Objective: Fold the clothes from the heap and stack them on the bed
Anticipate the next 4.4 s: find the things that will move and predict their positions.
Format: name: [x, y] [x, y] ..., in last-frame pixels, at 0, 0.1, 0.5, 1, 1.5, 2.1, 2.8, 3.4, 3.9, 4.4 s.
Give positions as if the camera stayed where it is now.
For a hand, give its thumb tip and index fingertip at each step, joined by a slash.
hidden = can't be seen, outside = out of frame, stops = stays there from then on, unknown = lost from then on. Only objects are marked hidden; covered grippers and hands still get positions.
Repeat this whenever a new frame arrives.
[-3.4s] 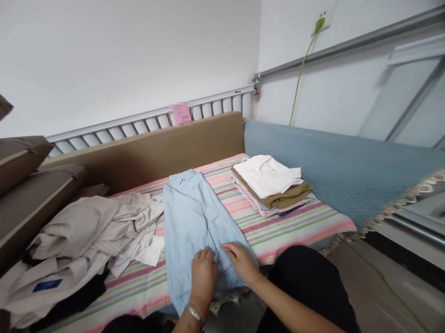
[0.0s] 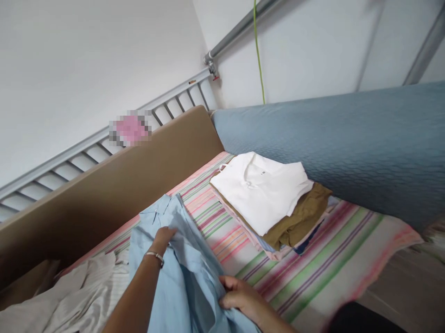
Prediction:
light blue shirt: [182, 273] [181, 275] [175, 278] [178, 309] [178, 331] outside outside outside outside outside
right hand: [225, 309]/[211, 293] [224, 312]/[210, 297] outside/[192, 318] [219, 325]/[212, 320] outside outside outside outside outside outside

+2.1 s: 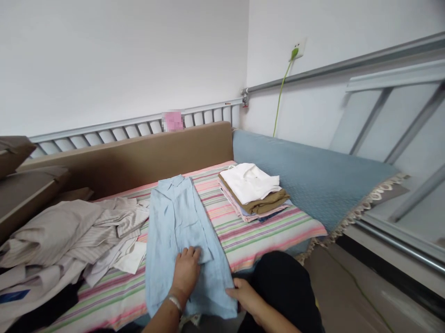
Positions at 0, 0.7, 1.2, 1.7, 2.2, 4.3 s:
light blue shirt: [182, 239] [185, 232] [183, 235] [183, 238] [184, 247] [177, 229]
left hand: [196, 263]/[201, 250] [199, 247]/[204, 238] [204, 257]/[211, 249] [208, 269]/[215, 256] [146, 321]/[142, 323] [155, 220]/[155, 218]
right hand: [225, 291]/[224, 289] [224, 289]/[223, 287] [223, 288]/[221, 287] [223, 288]/[222, 290] [227, 294]/[224, 299] [190, 207]/[190, 205]

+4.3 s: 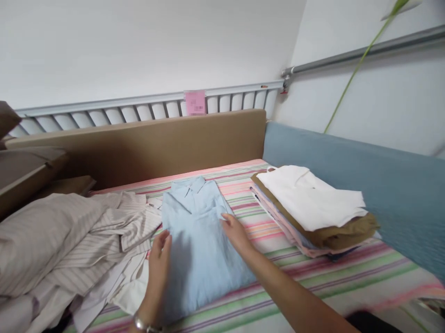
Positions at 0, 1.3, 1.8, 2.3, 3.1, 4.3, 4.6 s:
light blue shirt: [202, 250] [200, 245] [219, 312] [219, 301] [205, 243] [224, 265] [230, 275]
left hand: [171, 235]/[170, 231] [160, 302]/[180, 281] unknown
right hand: [219, 220]/[218, 214] [257, 275]/[236, 263] outside [279, 273]/[276, 278] [217, 203]/[219, 204] [268, 286]/[257, 289] [288, 287]/[275, 276]

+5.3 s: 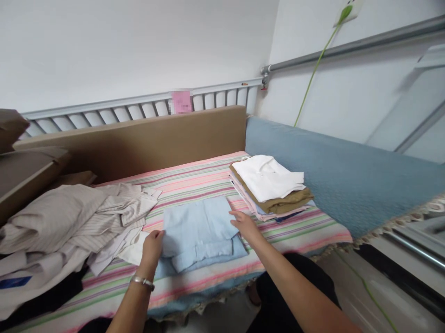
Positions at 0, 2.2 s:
light blue shirt: [200, 233] [231, 179]
left hand: [164, 232]/[165, 238] [205, 155]/[198, 156]
right hand: [233, 222]/[230, 214] [269, 179]/[262, 173]

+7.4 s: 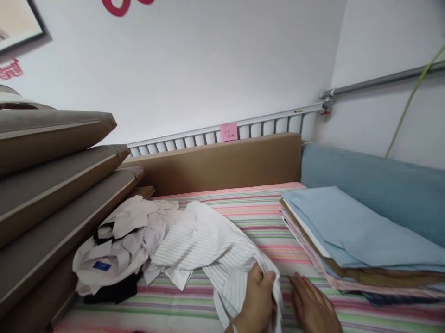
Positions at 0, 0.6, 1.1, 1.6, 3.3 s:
white striped shirt: [212, 248] [234, 268] [232, 272] [209, 216] [197, 276]
left hand: [275, 271]/[276, 271] [218, 292]/[215, 289] [182, 254]/[181, 258] [134, 188]/[137, 187] [192, 317]/[190, 311]
right hand: [296, 296]/[291, 280] outside/[326, 319] [313, 314]/[307, 306] [311, 194]/[293, 180] outside

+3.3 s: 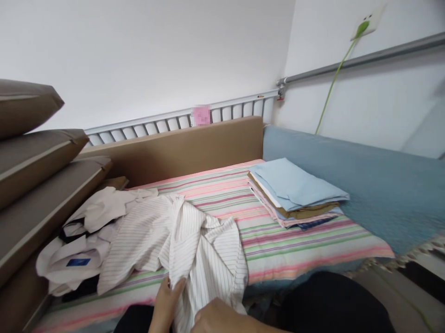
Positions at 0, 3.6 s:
white striped shirt: [184, 245] [207, 234]
left hand: [183, 277]/[180, 274] [154, 278]/[154, 282]
right hand: outside [263, 258]/[260, 250]

